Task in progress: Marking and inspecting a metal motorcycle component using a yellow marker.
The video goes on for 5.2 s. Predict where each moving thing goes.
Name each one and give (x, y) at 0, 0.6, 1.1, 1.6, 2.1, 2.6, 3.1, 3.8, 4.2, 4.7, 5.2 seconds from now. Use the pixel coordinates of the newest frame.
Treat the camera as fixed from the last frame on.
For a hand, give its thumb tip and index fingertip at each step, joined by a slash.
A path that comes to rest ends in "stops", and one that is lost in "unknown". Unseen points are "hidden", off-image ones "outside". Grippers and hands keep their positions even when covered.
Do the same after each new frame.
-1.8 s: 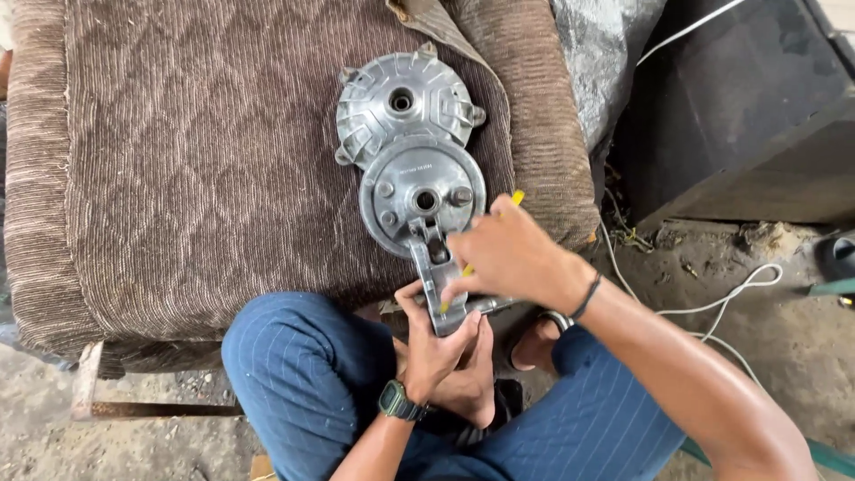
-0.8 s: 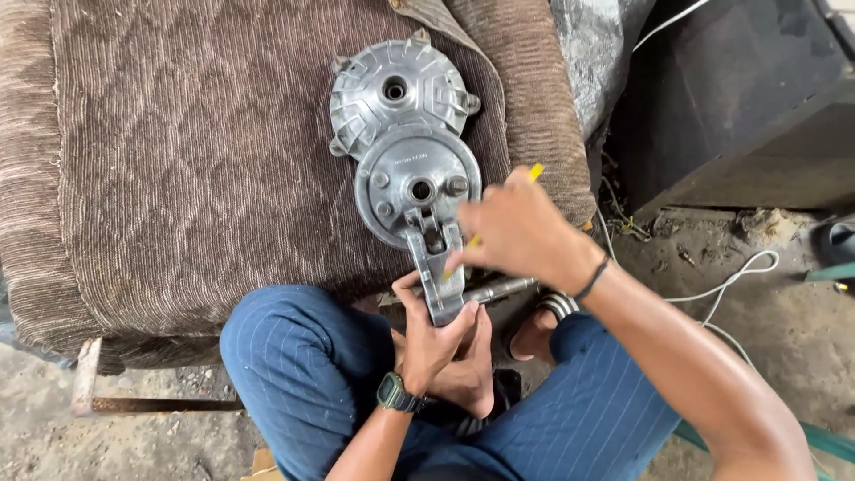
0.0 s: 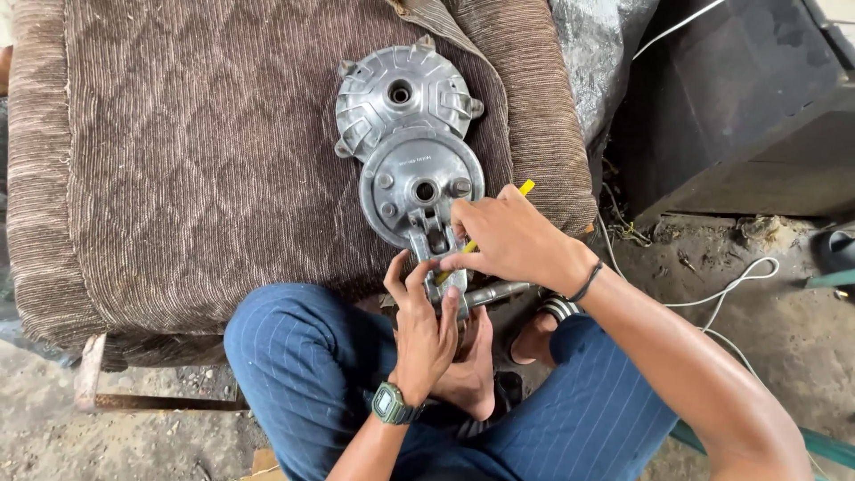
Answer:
yellow marker: (482, 234) (489, 246) (506, 249) (502, 243) (505, 243) (500, 232) stops
left hand: (451, 288)/(434, 262) (446, 285)/(440, 278) (445, 279)/(440, 274) (441, 275)/(440, 275) (446, 274)/(441, 270) (443, 266)/(437, 262) (444, 263)/(437, 260) (449, 268)/(439, 268) (456, 269)/(439, 268) stops
right hand: (438, 269)/(465, 237) (513, 247)/(530, 213) (643, 386)/(649, 389) outside outside outside outside outside outside outside outside

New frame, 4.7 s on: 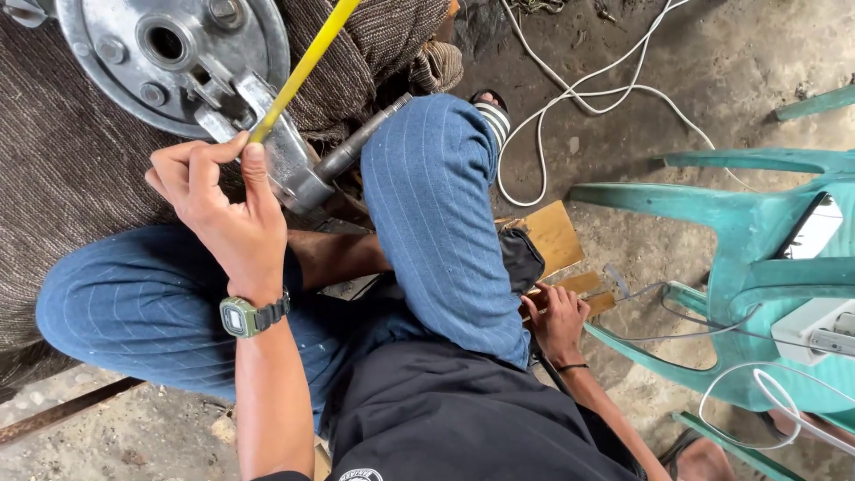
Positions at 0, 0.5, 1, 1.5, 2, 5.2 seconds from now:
yellow marker: (307, 61) (307, 61) (315, 79) (295, 63) (299, 72) (279, 64)
black smartphone: (811, 228) (811, 228) (811, 228) (811, 228) (811, 228) (593, 291)
left hand: (250, 142)/(246, 144) (255, 141)/(245, 146) (259, 148)/(243, 149) (252, 142)/(234, 154) (250, 147)/(238, 154) (224, 140)/(214, 127)
right hand: (523, 299)/(538, 285) (580, 327)/(592, 319) outside (806, 341)/(812, 339) (766, 314)/(765, 311) (579, 334)/(590, 312)

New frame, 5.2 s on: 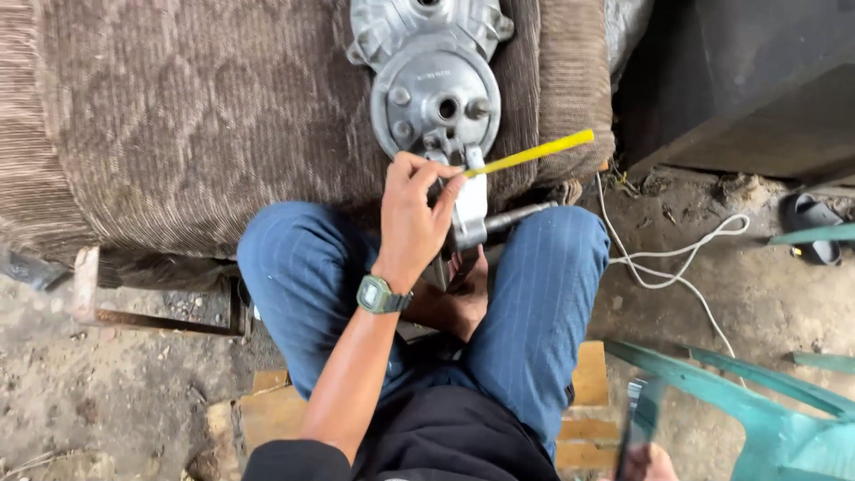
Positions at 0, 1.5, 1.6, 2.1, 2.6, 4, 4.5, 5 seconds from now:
black smartphone: (639, 428) (56, 94) stops
right hand: (610, 467)/(625, 450) (70, 127)/(93, 104) (66, 119)/(101, 104) (48, 75)/(103, 100) (57, 97)/(84, 102) (47, 107)/(84, 106) (33, 84)/(74, 98) (33, 72)/(73, 97)

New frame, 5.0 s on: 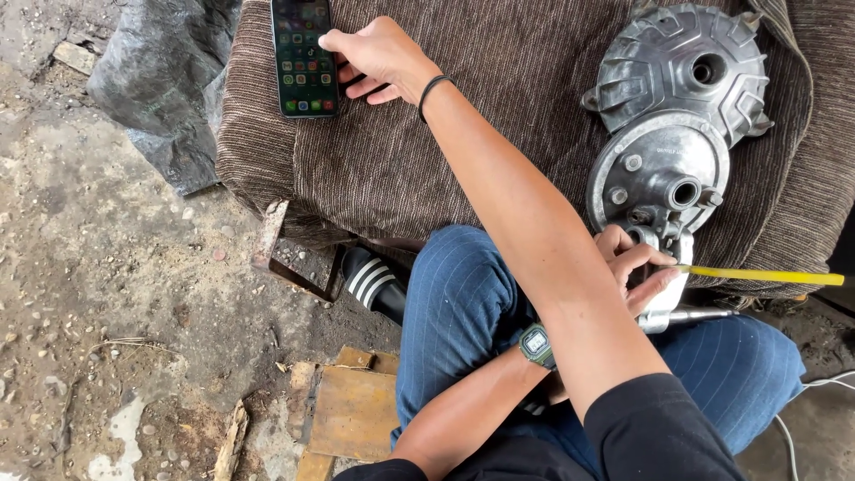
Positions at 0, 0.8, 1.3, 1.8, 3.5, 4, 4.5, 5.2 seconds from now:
yellow marker: (759, 275) (763, 273) (810, 262) (754, 271) (744, 272) (747, 281) (753, 276) (768, 270)
black smartphone: (305, 53) (305, 53) (305, 53) (305, 53) (306, 37) (267, 5) (272, 6) (280, 8)
left hand: (675, 273)/(666, 260) (665, 277)/(657, 269) (660, 266)/(645, 253) (672, 261)/(670, 246) (335, 73)/(263, 20) outside unknown
right hand: (322, 40)/(329, 65) (370, 75)/(349, 21) (572, 205)/(571, 178) (694, 273)/(693, 249) (700, 274)/(701, 269) (703, 282)/(702, 271) (704, 275)/(703, 264) (712, 275)/(709, 259)

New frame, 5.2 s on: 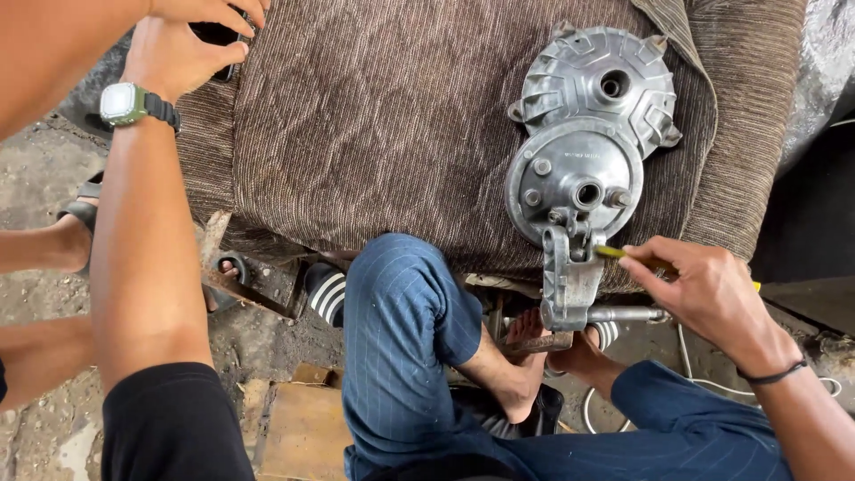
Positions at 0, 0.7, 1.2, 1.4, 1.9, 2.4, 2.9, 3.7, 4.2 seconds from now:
yellow marker: (673, 270) (668, 274) (666, 276) (664, 276) (653, 298) (647, 291) (642, 295) (656, 290) (659, 295)
black smartphone: (216, 32) (220, 37) (224, 63) (241, 47) stops
left hand: (238, 49)/(234, 24) (248, 69)/(207, 31) (251, 77)/(205, 38) (250, 107)/(170, 78) (568, 350)/(525, 288) (592, 322)/(569, 290) (596, 328)/(573, 278) (584, 338)/(586, 332) (498, 291)/(482, 263)
right hand: (625, 276)/(624, 261) (620, 281)/(621, 270) (620, 276)/(622, 270) (618, 271)/(620, 269) (614, 291)/(621, 302) (603, 297)/(614, 295) (600, 300)/(600, 290) (603, 297)/(605, 287) (611, 303)/(611, 293)

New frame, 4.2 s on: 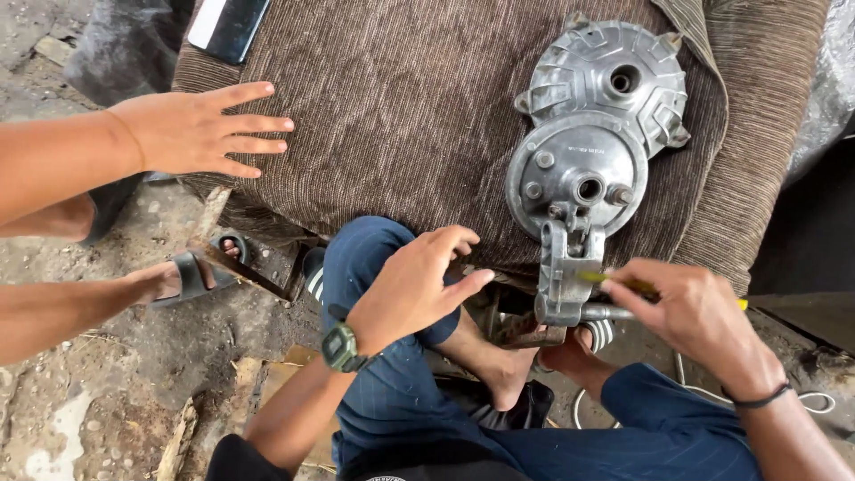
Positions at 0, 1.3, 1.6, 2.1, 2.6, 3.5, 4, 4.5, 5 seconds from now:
yellow marker: (655, 290) (663, 273) (666, 280) (669, 285) (666, 281) (665, 280) (674, 282) (675, 275) (662, 284)
left hand: (492, 278)/(478, 249) (575, 332)/(579, 321) (574, 332)/(577, 322) (575, 334)/(577, 324) (575, 326)/(562, 338) (581, 317)/(571, 334) (584, 330)/(564, 337) (576, 340)/(556, 344) (585, 337)/(564, 325)
right hand: (606, 296)/(607, 286) (609, 283)/(619, 277) (609, 286)/(619, 281) (611, 288)/(619, 286) (607, 287)/(618, 284) (610, 287)/(623, 294) (617, 285)/(628, 295) (613, 275)/(625, 283) (607, 285)/(617, 289)

